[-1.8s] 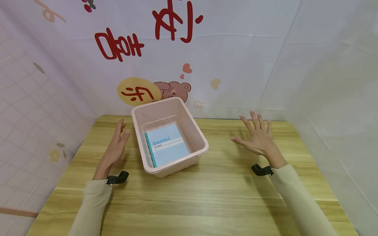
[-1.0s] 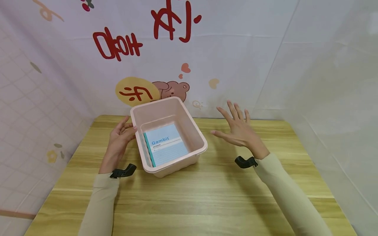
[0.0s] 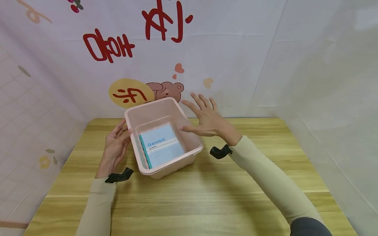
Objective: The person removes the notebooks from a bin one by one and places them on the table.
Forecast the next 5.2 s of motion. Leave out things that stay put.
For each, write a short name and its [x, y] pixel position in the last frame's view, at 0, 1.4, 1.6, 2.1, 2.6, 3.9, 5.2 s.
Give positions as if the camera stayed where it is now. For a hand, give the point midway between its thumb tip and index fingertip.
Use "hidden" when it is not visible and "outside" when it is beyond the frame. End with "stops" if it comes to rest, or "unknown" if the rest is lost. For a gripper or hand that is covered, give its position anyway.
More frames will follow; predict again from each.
right hand: [181, 114] [144, 119] [142, 122] [142, 130] [142, 139] [142, 137] [138, 126]

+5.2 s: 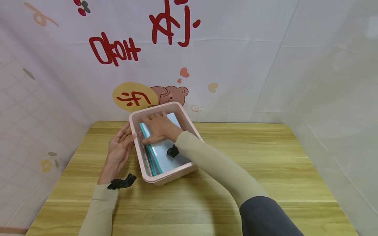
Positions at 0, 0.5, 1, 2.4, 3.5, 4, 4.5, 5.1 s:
light blue Gambit notebook: [165, 144] [163, 139] [169, 129] [214, 112] [226, 131] [224, 140] stops
right hand: [141, 130] [140, 121] [145, 104] [198, 91] [211, 114] [210, 124] stops

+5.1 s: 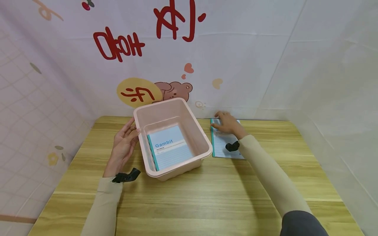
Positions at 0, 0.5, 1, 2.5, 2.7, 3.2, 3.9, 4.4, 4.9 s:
right hand: [214, 121] [212, 114] [206, 108] [168, 108] [162, 112] [152, 120] [151, 129] [150, 136] [153, 141]

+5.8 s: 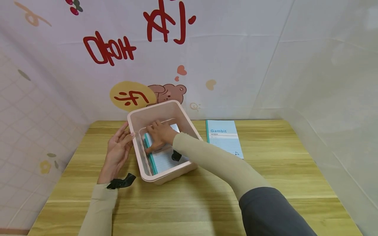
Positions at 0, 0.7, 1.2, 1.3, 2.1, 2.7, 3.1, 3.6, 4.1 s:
light blue Gambit notebook: [166, 149] [166, 148] [165, 145] [166, 144] [164, 137] [164, 128] [165, 121] [180, 108] [206, 102]
right hand: [146, 141] [145, 139] [142, 135] [142, 134] [140, 120] [140, 106] [141, 97] [157, 81] [185, 78]

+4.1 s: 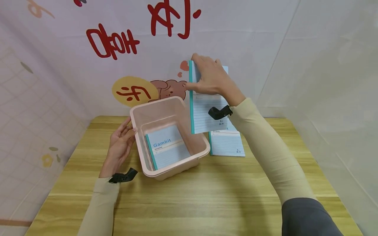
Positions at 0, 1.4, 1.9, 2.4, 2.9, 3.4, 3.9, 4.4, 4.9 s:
light blue Gambit notebook: [210, 98] [253, 118] [262, 129] [262, 136] [260, 139] stops
right hand: [189, 74] [240, 99] [247, 110] [246, 116] [243, 121] [243, 121] [240, 116] [232, 112] [221, 106]

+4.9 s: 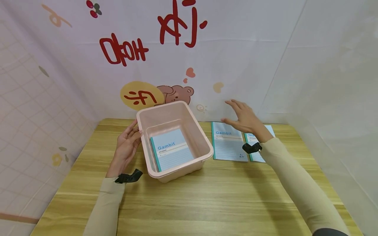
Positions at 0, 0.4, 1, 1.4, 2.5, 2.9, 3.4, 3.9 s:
right hand: [225, 111] [212, 106] [190, 103] [176, 106] [150, 125] [152, 133] [153, 138] [155, 143]

